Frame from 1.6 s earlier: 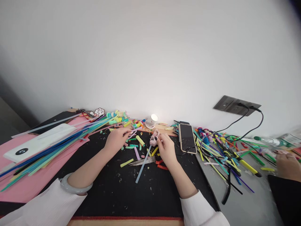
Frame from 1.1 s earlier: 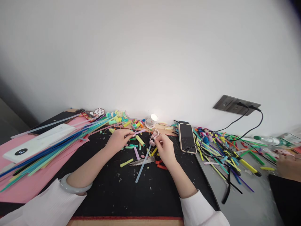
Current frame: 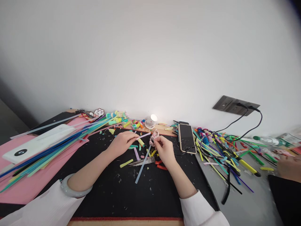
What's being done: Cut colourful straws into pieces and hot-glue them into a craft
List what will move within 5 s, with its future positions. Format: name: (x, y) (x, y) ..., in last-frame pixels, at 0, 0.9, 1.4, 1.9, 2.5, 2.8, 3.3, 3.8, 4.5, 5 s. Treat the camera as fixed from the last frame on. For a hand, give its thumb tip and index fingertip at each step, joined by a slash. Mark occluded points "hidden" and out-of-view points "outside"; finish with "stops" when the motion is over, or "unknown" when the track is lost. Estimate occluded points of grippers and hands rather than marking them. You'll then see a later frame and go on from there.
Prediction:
thin pink-lilac straw piece: (145, 135) (145, 141) (148, 140) (147, 138) (147, 140) (146, 141) (153, 139) (147, 138) (140, 137) (139, 134)
left hand: (137, 138)/(139, 139) (140, 141)/(144, 139) (137, 141)/(137, 142) (140, 140)/(140, 139) (144, 142)/(143, 140) (145, 143)/(144, 141) (145, 140)/(143, 139) (138, 136)/(139, 137) (136, 135)/(137, 138) (135, 132)/(134, 135)
right hand: (155, 141)/(154, 145) (153, 142)/(152, 144) (155, 141)/(152, 139) (153, 140)/(152, 139) (152, 141)/(151, 141) (152, 141)/(151, 141) (151, 141)/(152, 138) (160, 146)/(161, 137) stops

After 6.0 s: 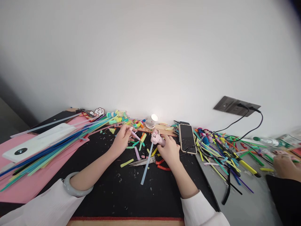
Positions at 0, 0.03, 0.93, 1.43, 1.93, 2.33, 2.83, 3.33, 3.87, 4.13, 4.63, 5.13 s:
pink hot glue gun: (156, 138) (156, 138) (156, 138) (156, 138) (156, 136) (159, 133) (157, 136) (159, 135) (160, 133) (161, 133) (155, 138) (152, 144)
yellow and orange straw craft: (143, 137) (143, 137) (143, 137) (143, 137) (143, 136) (140, 131) (141, 131) (141, 130) (141, 130) (141, 128) (135, 125) (136, 126)
left hand: (134, 128)/(132, 132) (134, 128)/(132, 132) (131, 137)/(131, 141) (136, 136)/(134, 137) (140, 139)/(140, 140) (137, 134)/(138, 131) (139, 133)/(138, 131) (140, 132)/(138, 131) (138, 132)/(137, 130) (137, 131)/(136, 129) (131, 128)/(130, 126) (132, 129)/(132, 127)
right hand: (161, 145)/(161, 137) (161, 145)/(161, 137) (161, 145)/(160, 137) (161, 145)/(160, 137) (159, 143)/(158, 136) (156, 138)/(155, 133) (153, 141)/(150, 138) (155, 140)/(154, 145) (156, 138)/(159, 145) (158, 138)/(159, 144) (160, 147)/(158, 139) (141, 148)/(138, 143)

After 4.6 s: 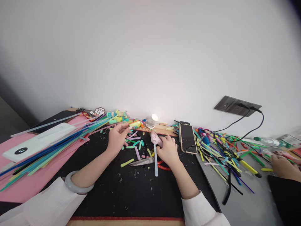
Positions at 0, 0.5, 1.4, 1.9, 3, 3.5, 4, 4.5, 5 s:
pink hot glue gun: (155, 138) (153, 144) stops
yellow and orange straw craft: (135, 125) (136, 126) (136, 126) (140, 128) (147, 134) (147, 135) stops
thin pink-lilac straw piece: (135, 138) (135, 138) (137, 142) (144, 136) (146, 136) (147, 137) stops
left hand: (131, 127)/(130, 125) (132, 129)/(132, 127) (133, 129)/(133, 127) (136, 130)/(135, 128) (144, 138)/(142, 133) (145, 139)/(143, 135) (144, 138)/(143, 136) stops
right hand: (160, 147)/(159, 139) (142, 148)/(138, 143) (143, 143)/(141, 145) (152, 140)/(146, 137) (155, 139)/(152, 138) (156, 139)/(153, 139) (155, 139)/(154, 136) stops

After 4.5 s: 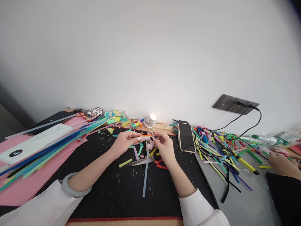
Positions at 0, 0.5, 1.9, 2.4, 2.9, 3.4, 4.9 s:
pink hot glue gun: (150, 144) (150, 144) (150, 144) (152, 142) (153, 138) (154, 135) (156, 135)
yellow and orange straw craft: (146, 136) (146, 137) (146, 136) (139, 130) (138, 134) (136, 139) (137, 133)
left hand: (143, 138)/(143, 136) (143, 138)/(143, 136) (143, 137)/(141, 137) (135, 130)/(134, 129) (139, 133)/(135, 132) (136, 138)/(138, 135) (137, 136)/(137, 132)
right hand: (153, 139)/(153, 135) (153, 136)/(152, 135) (157, 135)/(153, 133) (157, 148)/(155, 140) (158, 145)/(157, 137) (159, 143)/(157, 135) (152, 140)/(153, 146)

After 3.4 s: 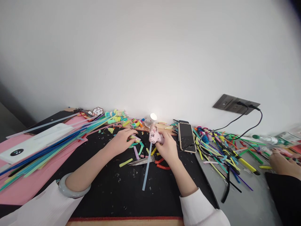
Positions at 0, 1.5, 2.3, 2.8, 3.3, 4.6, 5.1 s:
yellow and orange straw craft: (136, 139) (137, 132) (137, 131) (137, 131) (137, 130) (136, 128) (135, 127)
left hand: (136, 138)/(138, 134) (137, 135)/(137, 132) (135, 133)/(134, 131) (136, 134)/(134, 132) (137, 133)/(134, 132) (133, 133)/(132, 131) (131, 132)/(130, 130)
right hand: (159, 143)/(158, 134) (153, 140)/(154, 146) (155, 137)/(160, 146) (153, 140)/(154, 146) (153, 139)/(155, 145) (159, 139)/(157, 137) (162, 145)/(161, 138)

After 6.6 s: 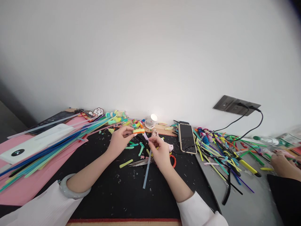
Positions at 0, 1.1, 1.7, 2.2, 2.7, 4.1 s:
yellow and orange straw craft: (139, 131) (141, 133) (145, 137) stops
left hand: (136, 134)/(134, 132) (138, 136)/(136, 133) (141, 140)/(139, 137) (142, 143)/(140, 138) (144, 140)/(141, 138) (144, 140)/(141, 139)
right hand: (149, 142)/(148, 142) (152, 139)/(149, 137) (152, 137)/(153, 139) (153, 137)/(155, 141) (152, 138)/(154, 141) (154, 137)/(156, 137)

